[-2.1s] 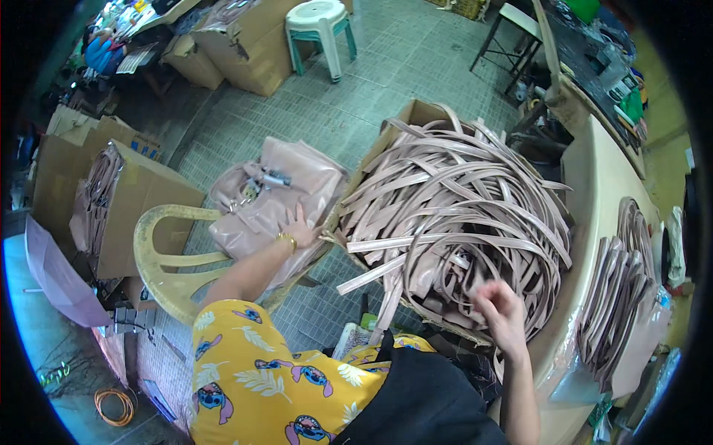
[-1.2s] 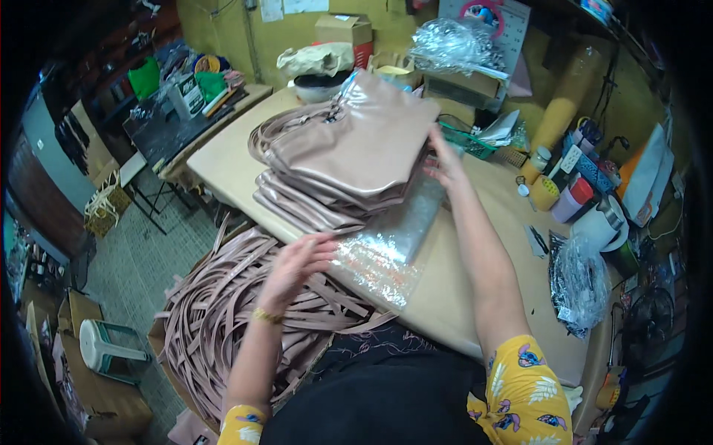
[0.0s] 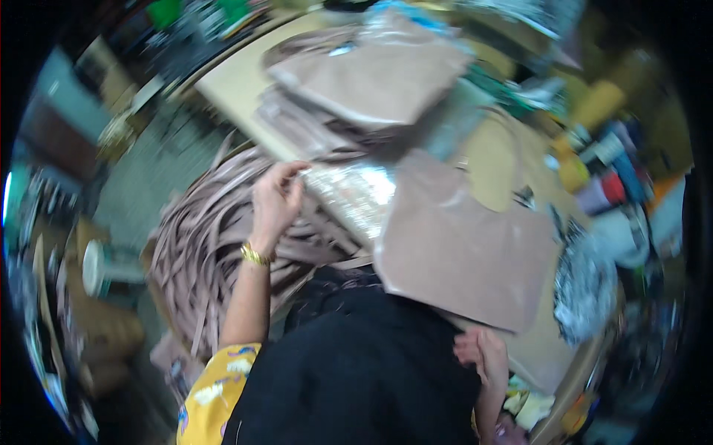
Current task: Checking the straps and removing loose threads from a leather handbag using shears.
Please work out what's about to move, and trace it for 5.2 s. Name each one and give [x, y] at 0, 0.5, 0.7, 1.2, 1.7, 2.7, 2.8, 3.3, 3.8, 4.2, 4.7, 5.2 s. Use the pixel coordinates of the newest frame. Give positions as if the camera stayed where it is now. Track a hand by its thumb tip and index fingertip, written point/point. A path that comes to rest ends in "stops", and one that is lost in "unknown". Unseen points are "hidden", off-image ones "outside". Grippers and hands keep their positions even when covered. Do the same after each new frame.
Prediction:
pink leather strap: hidden hidden [255, 235] [263, 235] [441, 257] [458, 255] [500, 246] [391, 264] [381, 260] [443, 244] [607, 141] [522, 200]
black thread shears: [556, 220] [556, 220] [556, 220] [564, 212] [527, 192] [549, 273] [573, 262] [517, 266] [507, 314] [537, 261] [536, 249] [535, 233]
left hand: [298, 183]/[301, 169] [212, 242]/[204, 230] [217, 241]/[211, 231] [192, 227]/[196, 234] [442, 201]/[435, 206] [345, 187]/[348, 167] [362, 206]/[371, 158] [451, 278]/[431, 312] [453, 302]/[426, 313] [448, 280]/[450, 259] [618, 163]/[605, 123] [463, 237]/[449, 229]
right hand: [481, 331]/[473, 328] [493, 316]/[490, 311] [563, 250]/[563, 245] [566, 213]/[568, 214] [521, 191]/[494, 187] [523, 280]/[508, 266] [540, 267]/[520, 249] [492, 255]/[471, 261] [489, 285]/[492, 281] [507, 262]/[500, 275] unknown

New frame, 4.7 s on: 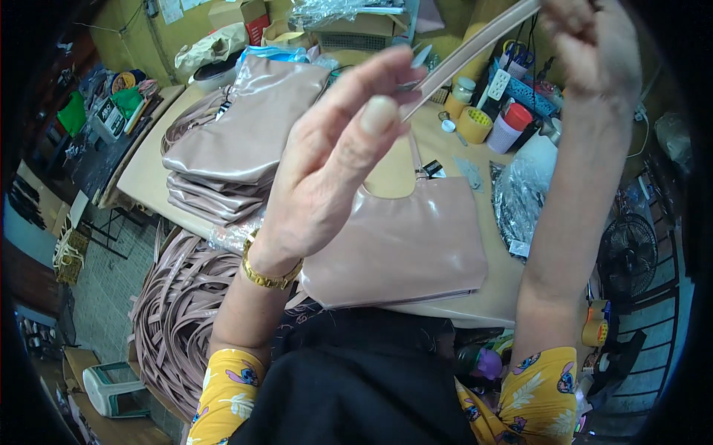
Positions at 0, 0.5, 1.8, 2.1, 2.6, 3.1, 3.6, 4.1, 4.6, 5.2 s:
pink leather strap: [429, 87] [397, 182] [412, 235] [411, 235] [419, 238] [440, 237] [436, 230] [436, 234] [438, 239] [442, 239]
black thread shears: [418, 221] [402, 210] [399, 263] [381, 263] [386, 265] [406, 266] [423, 262] [400, 269] [393, 270] [402, 267]
left hand: [394, 110]/[415, 72] [357, 239]/[344, 238] [346, 252]/[347, 257] [345, 257]/[348, 252] [345, 261]/[349, 247] [363, 274]/[364, 255] [367, 265]/[375, 250] [371, 262]/[371, 258] [371, 267]/[370, 263] [358, 270]/[359, 259]
right hand: [603, 17]/[592, 15] [386, 216]/[386, 216] [382, 276]/[398, 246] [382, 275]/[383, 253] [381, 274]/[389, 247] [380, 277]/[382, 256] [403, 264]/[417, 240] [398, 277]/[409, 257] [396, 277]/[409, 269] [380, 276]/[394, 262]

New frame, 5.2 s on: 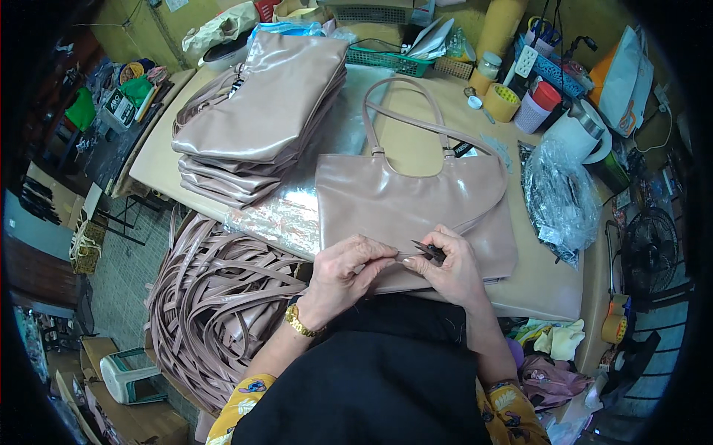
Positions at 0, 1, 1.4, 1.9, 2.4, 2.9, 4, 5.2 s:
pink leather strap: [474, 222] [460, 226] [463, 226] [468, 218] [464, 206] [465, 213] [464, 202] [466, 221]
black thread shears: [430, 251] [410, 262] [412, 260] [429, 256] [435, 237] [422, 273] [431, 257] [423, 264]
left hand: [384, 256]/[385, 243] [387, 265]/[379, 260] [387, 259]/[381, 253] [384, 261]/[377, 261] [378, 265]/[379, 252] [391, 257]/[397, 243] [393, 260]/[399, 237] [391, 250]/[392, 249]
right hand: [407, 261]/[421, 246] [407, 265]/[426, 258] [406, 264]/[427, 258] [411, 259]/[431, 246] [411, 234]/[406, 233] [411, 259]/[411, 252] [420, 255]/[428, 254] [417, 270]/[432, 251]

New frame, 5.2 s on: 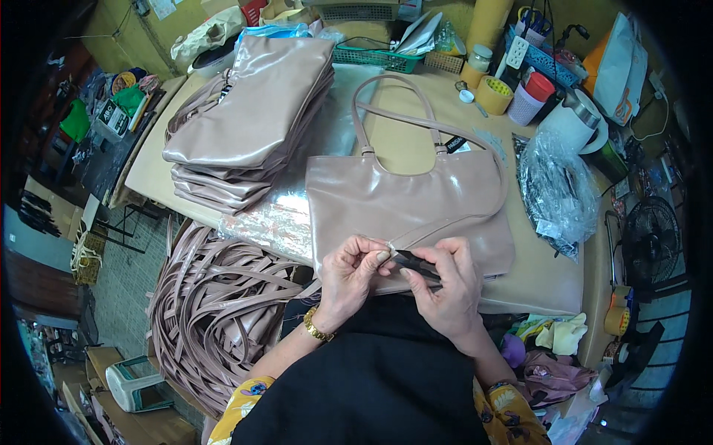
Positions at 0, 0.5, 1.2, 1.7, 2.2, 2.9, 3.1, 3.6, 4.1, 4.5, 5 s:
pink leather handbag: [408, 214] [408, 214] [408, 214] [408, 214] [408, 214] [408, 214] [408, 214] [408, 243] [408, 261] [408, 261] [404, 256]
pink leather strap: [459, 219] [459, 223] [462, 217] [459, 217] [479, 227] [331, 208] [367, 278] [425, 125] [419, 34] [426, 94] [423, 86]
black thread shears: [416, 265] [407, 268] [426, 265] [418, 265] [432, 260] [524, 208] [569, 246] [482, 237] [559, 119] [493, 164] [498, 175]
left hand: [383, 251]/[384, 250] [380, 256]/[382, 253] [389, 269]/[395, 252] [387, 265]/[393, 246] [384, 265]/[390, 249] [115, 237]/[116, 221] [118, 249]/[121, 232] [331, 267]/[334, 263] [260, 116]/[275, 115] [364, 191]/[367, 198] [367, 173]/[360, 174]
right hand: [409, 270]/[424, 251] [411, 276]/[425, 271] [404, 262]/[408, 257] [409, 269]/[423, 259] [417, 263]/[438, 246] [516, 222]/[516, 212] [572, 239]/[575, 235] [466, 241]/[465, 230] [532, 125]/[525, 114] [489, 167]/[498, 155] [395, 165]/[396, 168]

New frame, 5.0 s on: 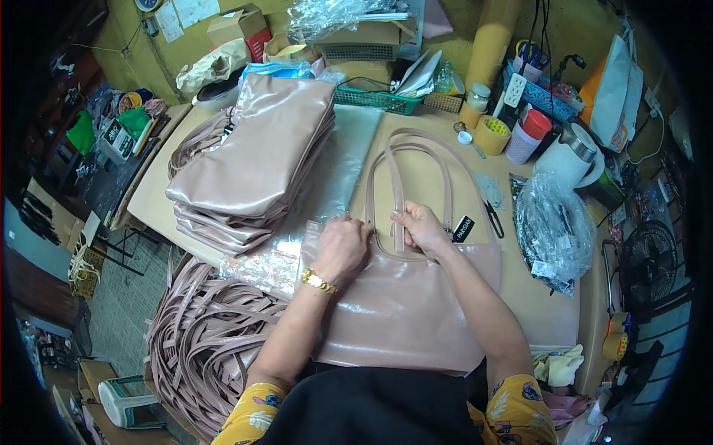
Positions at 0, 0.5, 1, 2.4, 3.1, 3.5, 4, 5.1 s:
pink leather handbag: [399, 306] [397, 306] [392, 312] [397, 312] [390, 322] [392, 322] [395, 321] [393, 309]
pink leather strap: [421, 133] [426, 132] [421, 139] [408, 154] [422, 154] [421, 154] [413, 146] [410, 144]
left hand: [365, 223]/[358, 223] [368, 239]/[367, 236] [361, 255]/[356, 237] [364, 270]/[370, 256] [367, 253]/[351, 238] [366, 254]/[352, 237] [360, 246]/[353, 227] [372, 239]/[360, 223]
right hand: [393, 214]/[393, 217] [382, 199]/[382, 199] [370, 218]/[366, 219] [372, 319]/[357, 315] [376, 214]/[378, 219] [375, 210]/[376, 217] [378, 261]/[376, 252] [381, 214]/[382, 216]

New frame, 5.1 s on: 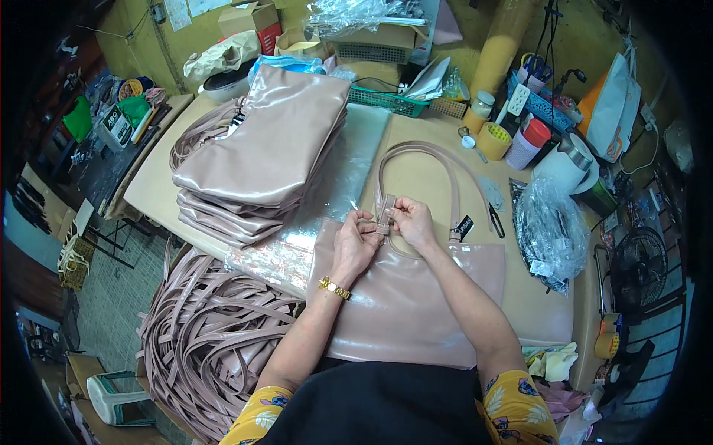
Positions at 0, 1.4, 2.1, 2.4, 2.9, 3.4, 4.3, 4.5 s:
pink leather handbag: [403, 303] [402, 304] [405, 304] [406, 308] [410, 302] [410, 302] [425, 307] [417, 306]
pink leather strap: [421, 144] [420, 144] [423, 143] [426, 143] [428, 145] [458, 145] [455, 174] [460, 172]
left hand: [380, 234]/[369, 218] [372, 232]/[367, 218] [381, 203]/[373, 217] [381, 212]/[372, 218] [400, 149]/[399, 165] [409, 170]/[401, 168] [471, 252]/[473, 238] [455, 237]/[457, 239]
right hand: [389, 210]/[390, 212] [383, 227]/[388, 226] [380, 238]/[381, 230] [369, 275]/[368, 270] [430, 145]/[442, 149] [530, 242]/[517, 231] [477, 255]/[477, 242] [489, 246]/[492, 242]

